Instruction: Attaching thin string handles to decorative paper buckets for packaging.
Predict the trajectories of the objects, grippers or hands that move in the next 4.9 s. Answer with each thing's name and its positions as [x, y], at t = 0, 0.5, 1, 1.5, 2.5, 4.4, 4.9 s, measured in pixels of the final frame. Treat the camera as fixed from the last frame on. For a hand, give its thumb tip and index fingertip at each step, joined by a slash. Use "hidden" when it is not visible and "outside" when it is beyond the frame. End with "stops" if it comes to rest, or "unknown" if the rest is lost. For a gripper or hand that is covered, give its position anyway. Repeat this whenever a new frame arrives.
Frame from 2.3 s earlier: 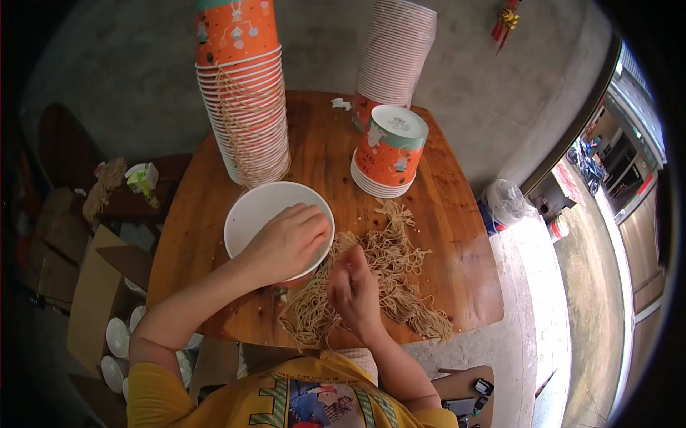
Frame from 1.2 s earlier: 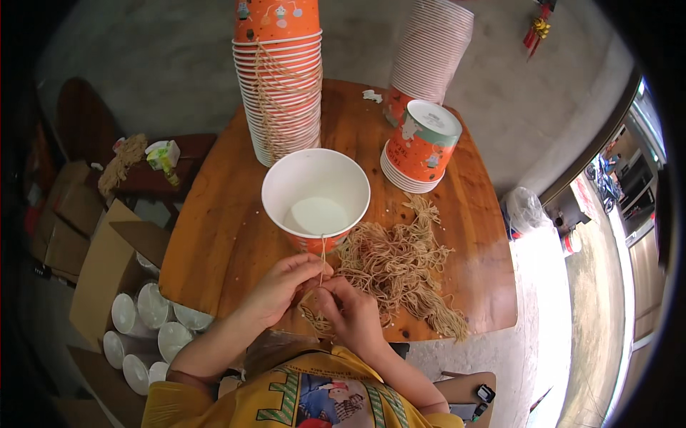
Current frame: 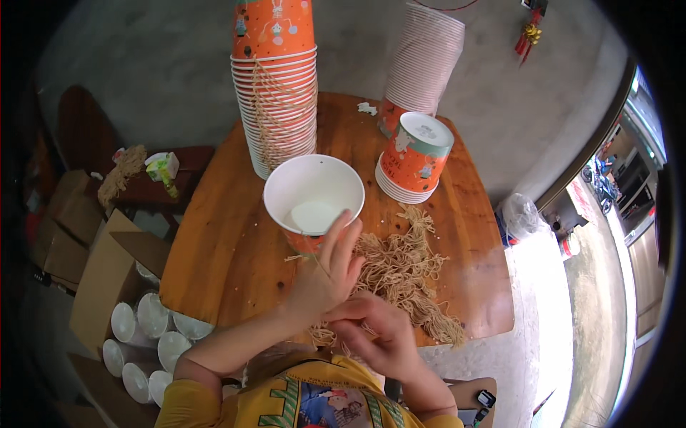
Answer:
orange paper bucket: [314, 203] [294, 218] stops
thin twine string: [312, 259] [347, 224] [300, 233] [308, 235] [313, 218] [283, 200] [281, 204]
left hand: [362, 262]/[355, 226] [258, 210]/[250, 211] [366, 311]/[350, 240] [323, 275]/[321, 274] [313, 254]/[314, 235] [314, 225]/[309, 223] [329, 238]/[330, 222]
right hand: [336, 326]/[332, 312] [426, 247]/[418, 238] [349, 265]/[353, 257] [346, 276]/[351, 254] [341, 257]/[347, 252] [328, 242]/[333, 234] [330, 230]/[324, 232]

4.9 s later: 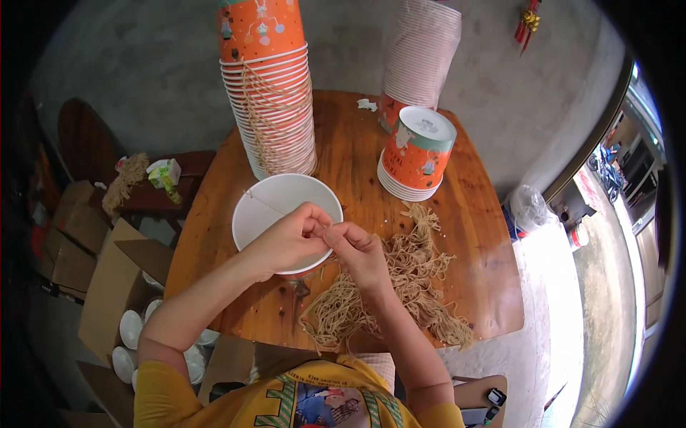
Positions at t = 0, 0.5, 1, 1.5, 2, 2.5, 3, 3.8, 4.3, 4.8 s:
thin twine string: [277, 210] [278, 209] [301, 216] [303, 210] [288, 211] [287, 210] [289, 214] [287, 220] stops
left hand: [327, 243]/[329, 226] [330, 233]/[332, 232] [339, 251]/[346, 248] [343, 237]/[345, 246] [339, 238]/[344, 239] [335, 246]/[338, 232] [337, 250]/[339, 242] [335, 247]/[331, 241] [337, 244]/[334, 230] [339, 243]/[339, 220]
right hand: [328, 234]/[322, 237] [349, 246]/[342, 237] [342, 224]/[341, 218] [348, 261]/[354, 248] [340, 262]/[338, 252] [350, 251]/[354, 245] [347, 249]/[355, 246] [344, 255]/[353, 248] [347, 252]/[354, 246] [354, 253]/[358, 244]

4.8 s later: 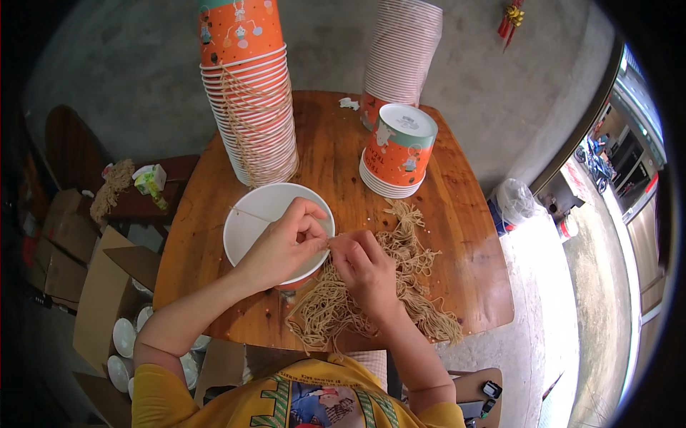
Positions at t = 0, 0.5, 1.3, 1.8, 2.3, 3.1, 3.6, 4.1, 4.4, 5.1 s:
orange paper bucket: [279, 234] [277, 235] [276, 234] [276, 235] [274, 234] [284, 218] [285, 218] [299, 213] [300, 210] [278, 29]
thin twine string: [266, 220] [268, 222] [269, 226] [266, 225] [265, 223] [303, 236] [287, 236] [303, 223] [321, 191] [270, 73]
left hand: [322, 243]/[321, 220] [323, 245]/[320, 223] [324, 252]/[325, 226] [314, 253]/[315, 248] [310, 250]/[309, 245] [265, 278]/[260, 272] [284, 262]/[284, 267] [274, 250]/[274, 254] [250, 247]/[251, 221] [210, 102]/[166, 12]
right hand: [337, 252]/[341, 243] [334, 242]/[334, 246] [334, 248]/[337, 248] [335, 266]/[340, 262] [327, 280]/[327, 271] [299, 297]/[298, 288] [292, 312]/[285, 303] [295, 298]/[287, 280] [325, 235]/[329, 220] [369, 46]/[362, 47]

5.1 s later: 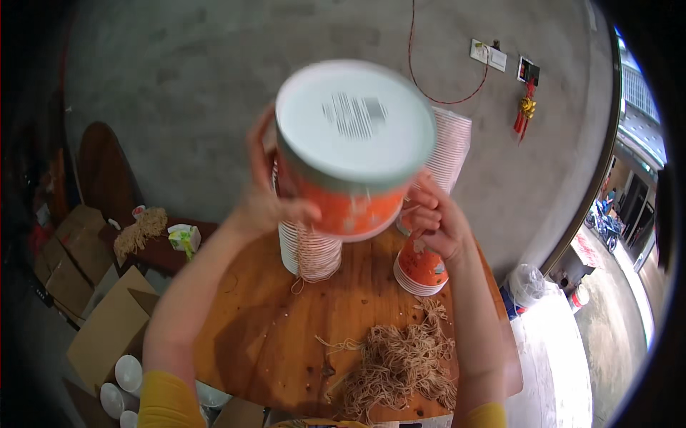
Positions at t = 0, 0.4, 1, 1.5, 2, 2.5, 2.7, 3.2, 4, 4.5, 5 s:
orange paper bucket: [354, 150] [316, 61] [317, 96] [313, 123] stops
orange paper bucket: [422, 260] [422, 260] [422, 260] [422, 260] [422, 248] [422, 256] [427, 254] [480, 204] [348, 299] [354, 297] [359, 298]
thin twine string: [349, 194] [330, 122] [323, 144] [313, 180] [313, 180] [313, 180] [313, 180] hidden hidden hidden hidden
thin twine string: hidden hidden hidden hidden hidden hidden hidden hidden hidden [453, 328] [468, 298]
left hand: [318, 222]/[265, 108] [298, 66]/[260, 42] [309, 97]/[277, 79] [299, 125]/[274, 108] [255, 154]/[243, 143] [382, 274]/[384, 274] [388, 265]/[391, 265] [393, 255]/[387, 244] [354, 327]/[362, 315] [358, 327]/[367, 314] [423, 332]/[432, 312]
right hand: [424, 177]/[418, 176] [367, 118]/[368, 105] [351, 129]/[350, 127] [348, 159]/[349, 152] [424, 230]/[428, 218] [447, 251]/[449, 244] [452, 254]/[455, 247] [513, 232]/[518, 226] [448, 344]/[450, 341] [458, 330]/[457, 328] [489, 279]/[480, 285]

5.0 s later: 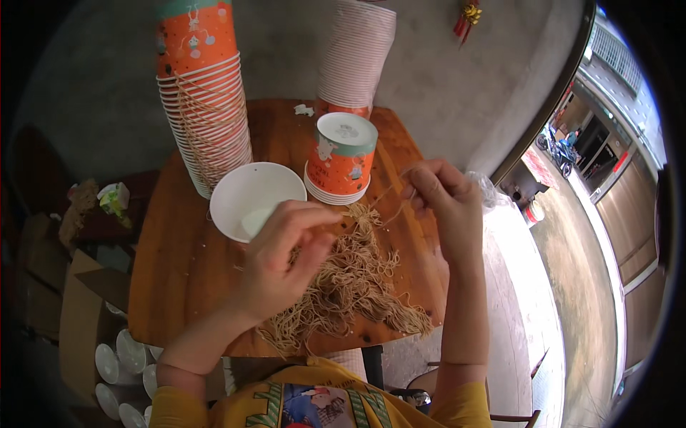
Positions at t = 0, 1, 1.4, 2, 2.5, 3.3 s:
thin twine string: [386, 195] [303, 246] [282, 267] [280, 280] [278, 280] [265, 269]
left hand: [327, 242]/[332, 214] [298, 250]/[299, 248] [277, 267]/[279, 267] [280, 272]/[279, 287] [259, 267]/[251, 252] [272, 242]/[274, 238]
right hand: [411, 169]/[400, 178] [311, 255]/[302, 252] [288, 271]/[286, 273] [287, 285]/[286, 283] [288, 283]/[289, 282] [283, 275]/[285, 271]

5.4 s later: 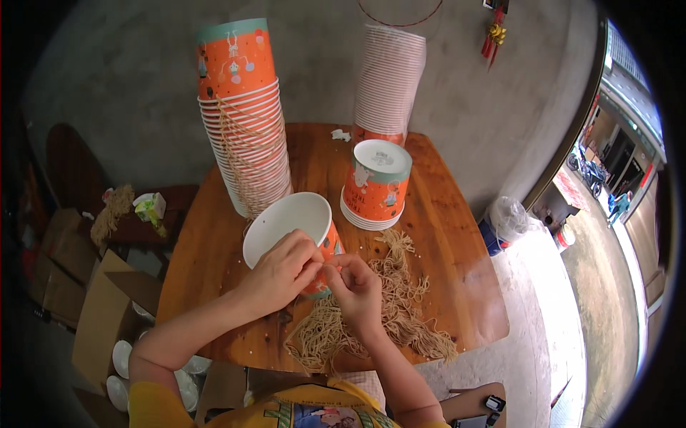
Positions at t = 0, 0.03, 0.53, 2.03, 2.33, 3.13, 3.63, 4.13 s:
orange paper bucket: [293, 242] [293, 240] [291, 240] [269, 263] [258, 266] [268, 266] [276, 264] [281, 265]
thin twine string: [324, 264] [324, 263] [333, 262] [315, 256] [308, 254] [310, 267] [320, 261] [341, 264]
left hand: [316, 263]/[313, 258] [316, 264]/[313, 258] [313, 269]/[319, 253] [310, 246]/[306, 244] [306, 246]/[304, 244] [311, 273]/[313, 260] [327, 266]/[331, 269] [331, 267]/[334, 279]
right hand: [329, 266]/[331, 264] [331, 265]/[334, 263] [327, 261]/[337, 258] [322, 260]/[322, 244] [312, 263]/[313, 257] [312, 264]/[307, 263] [330, 266]/[326, 258] [349, 262]/[352, 256]

